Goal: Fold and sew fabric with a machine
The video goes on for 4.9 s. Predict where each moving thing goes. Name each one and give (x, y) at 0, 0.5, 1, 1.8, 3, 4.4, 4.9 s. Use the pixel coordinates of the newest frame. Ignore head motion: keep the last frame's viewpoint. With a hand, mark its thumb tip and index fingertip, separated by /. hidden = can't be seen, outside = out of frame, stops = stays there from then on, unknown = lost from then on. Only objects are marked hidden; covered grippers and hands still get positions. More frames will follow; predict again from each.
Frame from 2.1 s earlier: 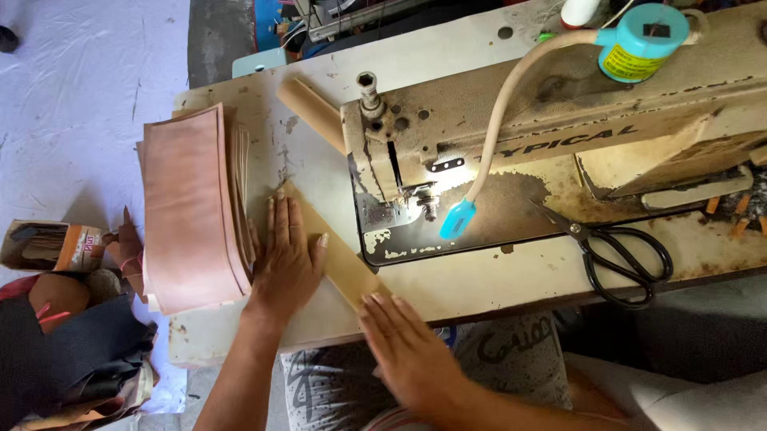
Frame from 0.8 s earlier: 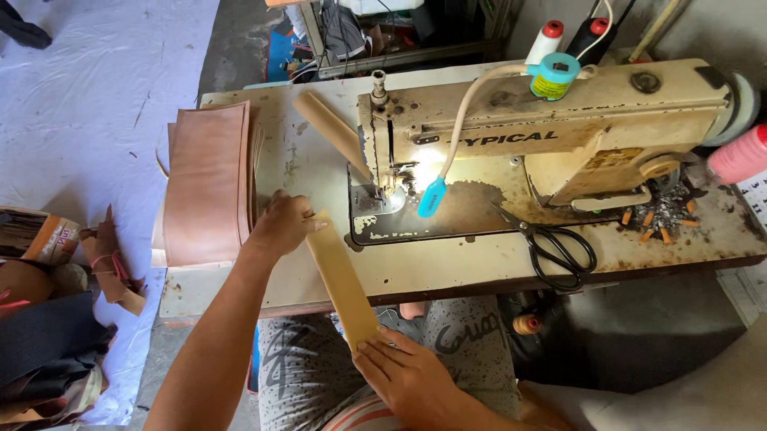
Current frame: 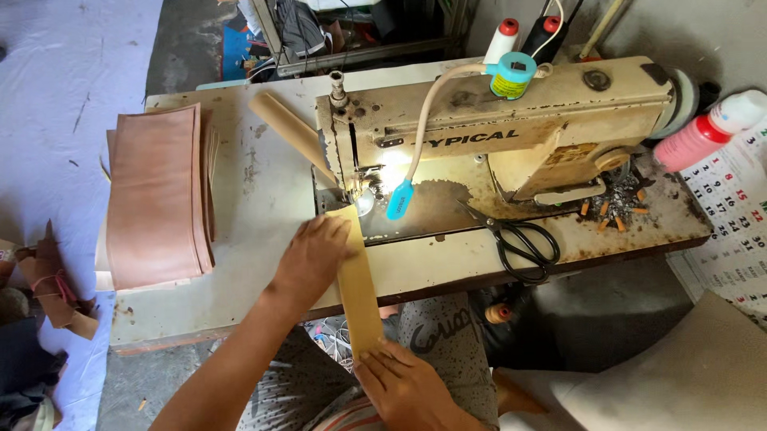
tan folded fabric strip: (358, 287) (358, 283) (358, 289) (363, 296) (355, 278) (348, 282) (346, 264)
left hand: (353, 256)/(347, 228) (356, 256)/(354, 223) (362, 266)/(353, 220) (364, 262)/(352, 215) (342, 243)/(343, 207) (355, 266)/(348, 230) (351, 247)/(347, 214)
right hand: (362, 383)/(357, 362) (347, 393)/(352, 356) (358, 372)/(354, 355) (491, 224)/(541, 191) (347, 326)/(342, 290) (348, 313)/(352, 283) (345, 300)/(352, 268)

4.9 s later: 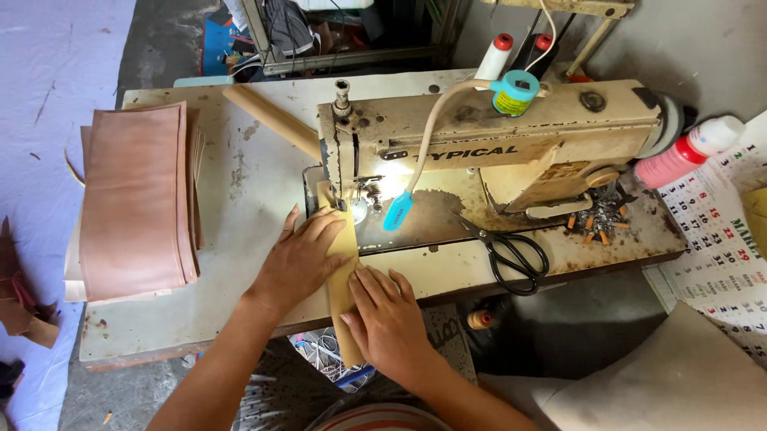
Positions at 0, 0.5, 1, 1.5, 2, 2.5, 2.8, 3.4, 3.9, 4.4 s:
tan folded fabric strip: (343, 275) (351, 266) (355, 267) (351, 266) (346, 256) (343, 236) stops
left hand: (347, 257)/(343, 223) (338, 242)/(341, 215) (351, 280)/(352, 256) (352, 296)/(352, 258) (348, 279)/(346, 244) (344, 255)/(342, 223) (351, 286)/(353, 265) (332, 290)/(325, 292) (356, 302)/(358, 297) (358, 308)/(358, 303)
right hand: (343, 313)/(350, 280) (343, 323)/(338, 300) (365, 337)/(367, 303) (359, 337)/(361, 303) (350, 323)/(352, 294) (347, 300)/(350, 270) (360, 304)/(352, 274) (363, 326)/(362, 298) (369, 333)/(364, 306) (372, 330)/(372, 292)

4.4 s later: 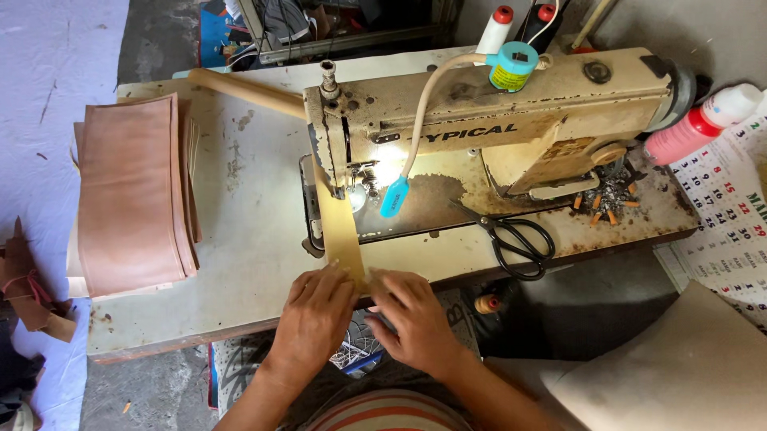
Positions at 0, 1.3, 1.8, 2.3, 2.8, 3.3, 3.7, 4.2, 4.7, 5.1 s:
tan folded fabric strip: (337, 220) (323, 179) (321, 166) (318, 163) (318, 167) (318, 165) (317, 139) (309, 131) (308, 130) (261, 186)
left hand: (353, 294)/(352, 289) (336, 226)/(342, 206) (340, 239)/(334, 234) (329, 219)/(330, 225) (335, 232)/(337, 234) (325, 231)/(334, 229) (302, 222)/(333, 211) (319, 208)/(326, 203) (318, 207)/(324, 195) (353, 256)/(331, 211)
right hand: (366, 316)/(365, 277) (333, 288)/(345, 246) (338, 275)/(347, 232) (337, 278)/(344, 231) (338, 281)/(343, 235) (514, 174)/(515, 160) (672, 23)/(661, 62) (645, 30)/(652, 55) (695, 97)/(702, 90) (697, 96)/(710, 92)

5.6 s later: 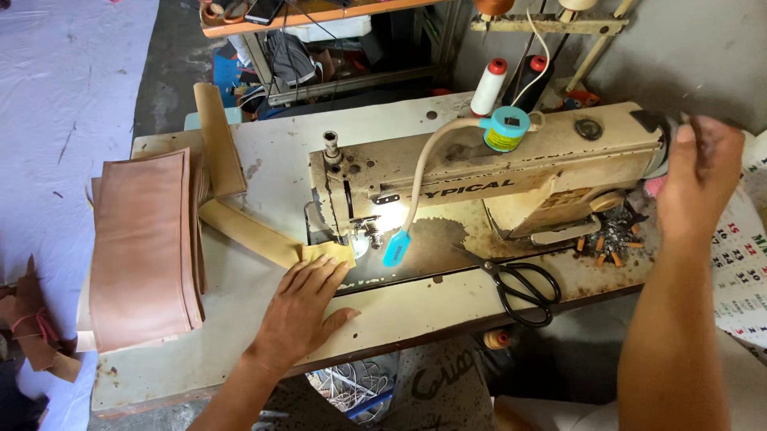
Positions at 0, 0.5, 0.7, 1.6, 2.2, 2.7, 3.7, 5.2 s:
tan folded fabric strip: (270, 242) (261, 232) (257, 231) (288, 165) stops
tan folded fabric strip: (219, 140) (219, 140) (219, 140) (193, 67) outside outside hidden hidden
pink-brown fabric piece with tan backing: (144, 249) (144, 249) (144, 249) (144, 249) (144, 249) (144, 249) (144, 249) (277, 318)
black-handled scissors: (507, 278) (507, 278) (507, 278) (501, 296) (198, 381) (187, 371) (512, 277) (512, 277)
left hand: (359, 313)/(347, 264) (352, 290)/(339, 244) (348, 285)/(333, 239) (214, 111)/(217, 118) outside outside (25, 366)/(24, 365) (280, 371)/(259, 354)
right hand: (688, 131)/(695, 123) (658, 80)/(641, 108) (647, 89)/(640, 104) (509, 310)/(506, 299) (204, 359)/(203, 422) (159, 391)/(188, 409) (499, 297)/(499, 281) (345, 375)/(342, 372)

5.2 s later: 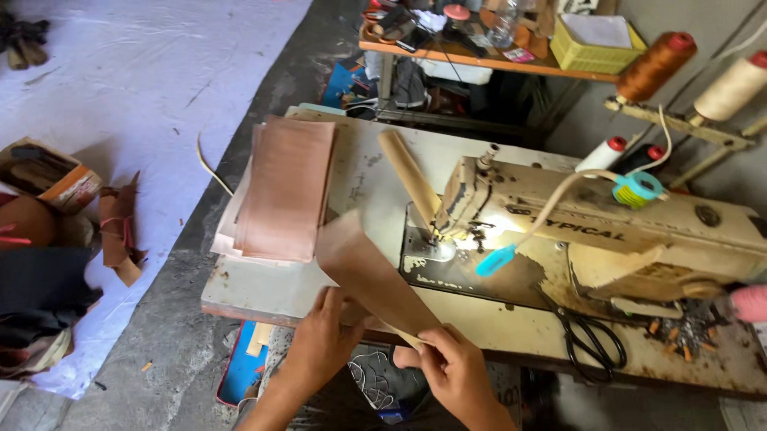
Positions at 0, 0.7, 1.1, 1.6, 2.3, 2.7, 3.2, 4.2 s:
pink-brown fabric piece with tan backing: (375, 279) (393, 254) (393, 261) stops
left hand: (365, 322)/(354, 301) (404, 290)/(415, 262) (382, 260)/(377, 217) (392, 263)/(392, 232) (387, 256)/(376, 219) (386, 255)/(373, 217) (383, 255)/(370, 218) (382, 251)/(370, 211)
right hand: (422, 345)/(419, 342) (406, 349)/(414, 300) (359, 349)/(391, 283) (349, 343)/(390, 272) (352, 347)/(392, 277) (358, 343)/(395, 276) stops

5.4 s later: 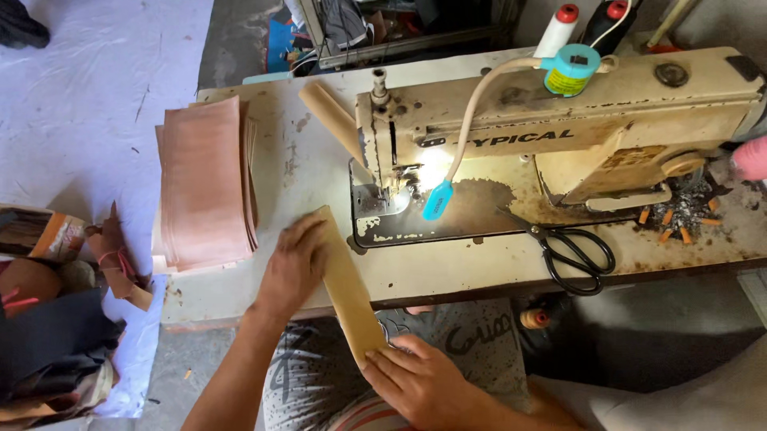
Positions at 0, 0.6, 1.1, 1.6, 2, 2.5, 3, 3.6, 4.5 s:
pink-brown fabric piece with tan backing: (348, 291) (343, 292) (387, 297) (394, 295) (393, 289) (390, 291) (396, 299) (395, 295) (394, 291)
left hand: (324, 245)/(324, 226) (325, 223)/(308, 217) (381, 221)/(370, 218) (386, 245)/(388, 237) (389, 246)/(390, 219) (396, 257)/(389, 216) (401, 254)/(392, 212) (399, 253)/(390, 213) (380, 241)/(385, 213)
right hand: (381, 384)/(364, 364) (374, 381)/(359, 371) (386, 395)/(388, 384) (395, 384)/(397, 381) (395, 371)/(394, 365) (398, 372)/(391, 372) (557, 225)/(606, 198) (538, 233)/(597, 205) (403, 315)/(394, 282)

